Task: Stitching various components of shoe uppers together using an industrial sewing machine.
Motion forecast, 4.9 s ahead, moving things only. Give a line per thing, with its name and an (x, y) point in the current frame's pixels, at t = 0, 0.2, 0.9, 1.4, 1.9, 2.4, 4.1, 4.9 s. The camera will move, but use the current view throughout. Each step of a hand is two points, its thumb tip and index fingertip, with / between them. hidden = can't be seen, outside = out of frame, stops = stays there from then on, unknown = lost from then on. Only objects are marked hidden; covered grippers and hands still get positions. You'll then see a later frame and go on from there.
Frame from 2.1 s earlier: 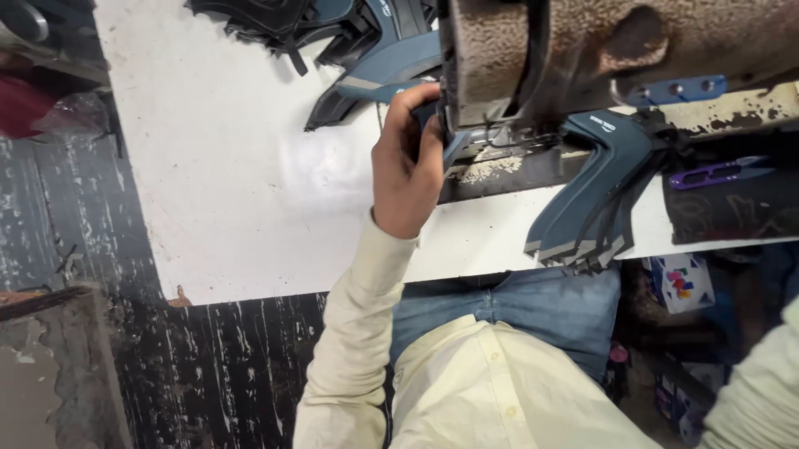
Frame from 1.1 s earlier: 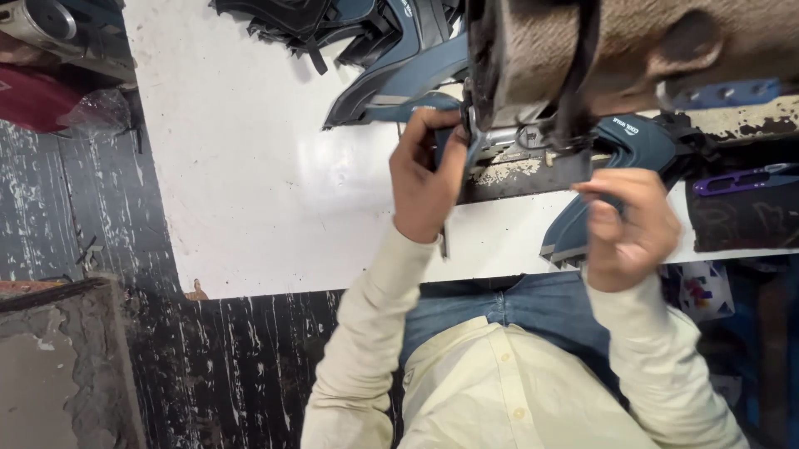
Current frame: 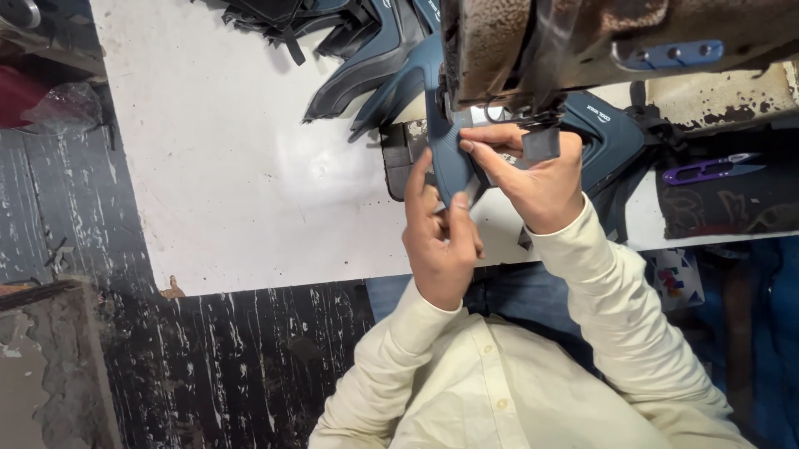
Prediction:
blue-grey V-shaped shoe upper piece: (438, 115) (437, 101) (404, 94) (404, 94) (404, 94) (404, 94) hidden hidden
blue-grey V-shaped shoe upper piece: (614, 135) (587, 132) (506, 222) (475, 220) (458, 197) (435, 150) (436, 111) (444, 136)
left hand: (459, 201)/(425, 151) (445, 179)/(414, 125) (469, 186)/(450, 143) (445, 160)/(427, 121) (459, 212)/(415, 154) (431, 155)/(418, 97) (442, 123)/(449, 83) (452, 140)/(442, 111)
right hand: (473, 146)/(469, 129) (546, 116)/(550, 95) (500, 228)/(525, 195) (470, 154)/(466, 134) (469, 147)/(465, 131) (466, 148)/(467, 129) (797, 190)/(786, 166) (476, 147)/(473, 129)

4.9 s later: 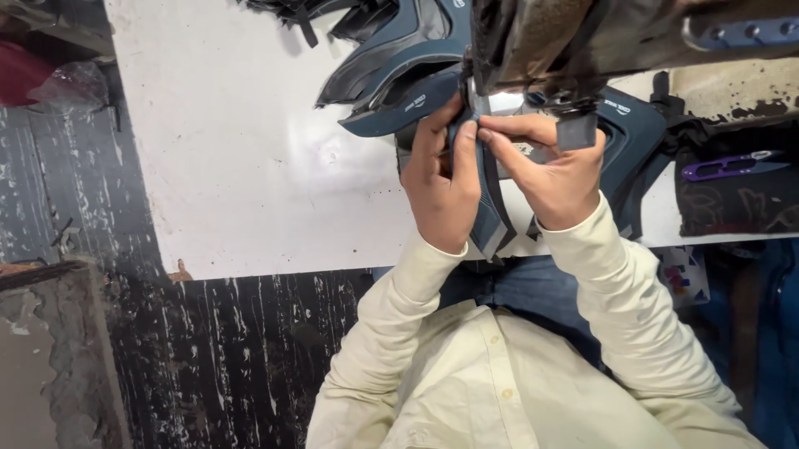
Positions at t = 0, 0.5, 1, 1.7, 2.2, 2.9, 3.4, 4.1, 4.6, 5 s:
blue-grey V-shaped shoe upper piece: (462, 122) (462, 85) (450, 83) (413, 91) (413, 91) (413, 91) hidden hidden hidden hidden
blue-grey V-shaped shoe upper piece: (634, 131) (634, 131) (633, 131) (501, 221) (490, 199) (464, 143) (465, 97) (459, 114) (475, 107) (460, 102)
left hand: (467, 129)/(458, 99) (478, 193)/(443, 142) (445, 131)/(430, 79) (464, 182)/(458, 142) (470, 174)/(434, 121) (448, 149)/(439, 96) (452, 90)/(439, 39) (452, 111)/(452, 84) (456, 99)/(455, 68) (450, 108)/(462, 70)
right hand: (492, 136)/(489, 117) (493, 133)/(490, 115) (604, 137)/(625, 100) (499, 160)/(496, 134) (487, 139)/(483, 122) (488, 138)/(487, 120) (496, 135)/(494, 117) unknown

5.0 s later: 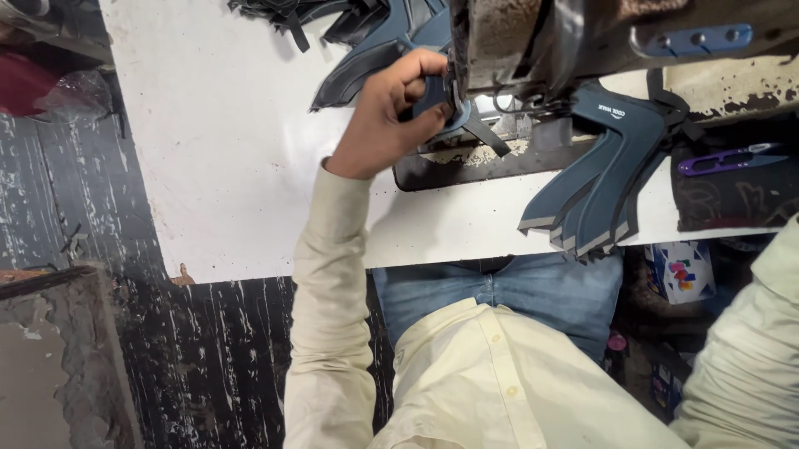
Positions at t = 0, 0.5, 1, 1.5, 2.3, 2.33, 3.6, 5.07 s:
blue-grey V-shaped shoe upper piece: (446, 106) (420, 121) (417, 136) (459, 100) (406, 91) (406, 91) (406, 91) hidden
blue-grey V-shaped shoe upper piece: (634, 128) (634, 128) (634, 128) (634, 128) (607, 200) (578, 216) (468, 192) (447, 125)
left hand: (441, 110)/(452, 71) (446, 110)/(441, 99) (446, 131)/(437, 99) (461, 190)/(431, 140) (446, 166)/(432, 131) (452, 177)/(442, 147) (467, 214)/(451, 197) (436, 121)/(435, 99)

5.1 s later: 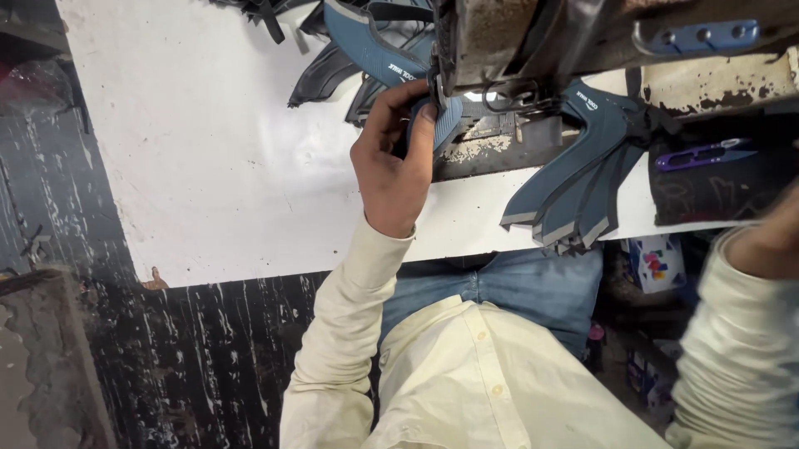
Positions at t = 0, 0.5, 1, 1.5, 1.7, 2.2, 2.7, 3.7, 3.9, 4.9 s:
blue-grey V-shaped shoe upper piece: (439, 118) (448, 115) (446, 99) (437, 110) (443, 122) (437, 120) (444, 80) (423, 96) stops
left hand: (428, 114)/(427, 91) (431, 112)/(429, 83) (442, 101)/(451, 52) (448, 105)/(452, 93) (438, 120)/(441, 98) (441, 133)/(432, 101) (458, 192)/(423, 137) (568, 350)/(627, 341) (536, 391)/(566, 368) (441, 277)/(468, 267)

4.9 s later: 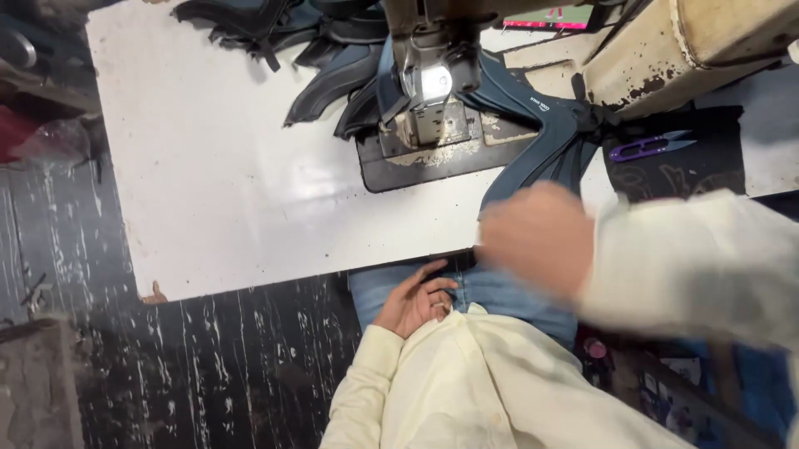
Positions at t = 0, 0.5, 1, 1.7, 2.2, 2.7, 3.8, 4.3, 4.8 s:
blue-grey V-shaped shoe upper piece: (557, 120) (548, 131) (523, 204) (444, 189) (430, 166) (414, 130) (412, 111) (390, 83) (397, 93)
left hand: (419, 271)/(445, 263) (420, 267)/(450, 259) (437, 253)/(442, 254) (419, 163)/(398, 117) (422, 156)/(390, 107) (405, 137)/(387, 88) (407, 106)/(403, 81) (399, 80)/(401, 55) (404, 105)/(411, 72)
right hand: (503, 266)/(508, 250) (532, 137)/(542, 100) (488, 198)/(528, 189) (434, 133)/(430, 117) (432, 120)/(429, 106) (433, 120)/(430, 106) (525, 91)/(529, 74) unknown

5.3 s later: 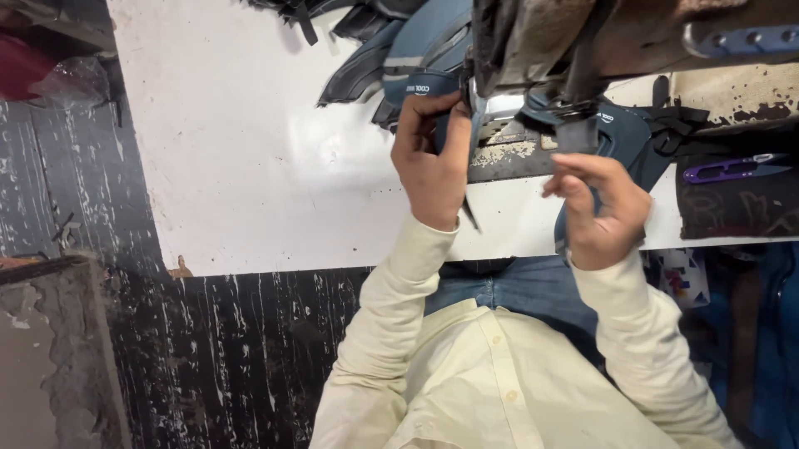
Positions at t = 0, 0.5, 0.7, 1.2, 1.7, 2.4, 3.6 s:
blue-grey V-shaped shoe upper piece: (454, 115) (457, 127) (460, 117) (462, 97) (436, 103) (465, 86) hidden
blue-grey V-shaped shoe upper piece: (627, 135) (627, 135) (627, 135) (627, 135) (609, 129) (547, 226) (482, 186)
left hand: (463, 109)/(456, 104) (458, 129)/(449, 98) (473, 168)/(436, 125) (461, 155)/(438, 105) (423, 136)/(431, 77) (481, 199)/(465, 162) (476, 206)/(445, 149)
right hand: (575, 181)/(568, 160) (484, 138)/(484, 121) (491, 137)/(490, 121) (500, 141)/(495, 124) (582, 124)/(612, 89) (518, 234)/(561, 208) (497, 140)/(494, 123)

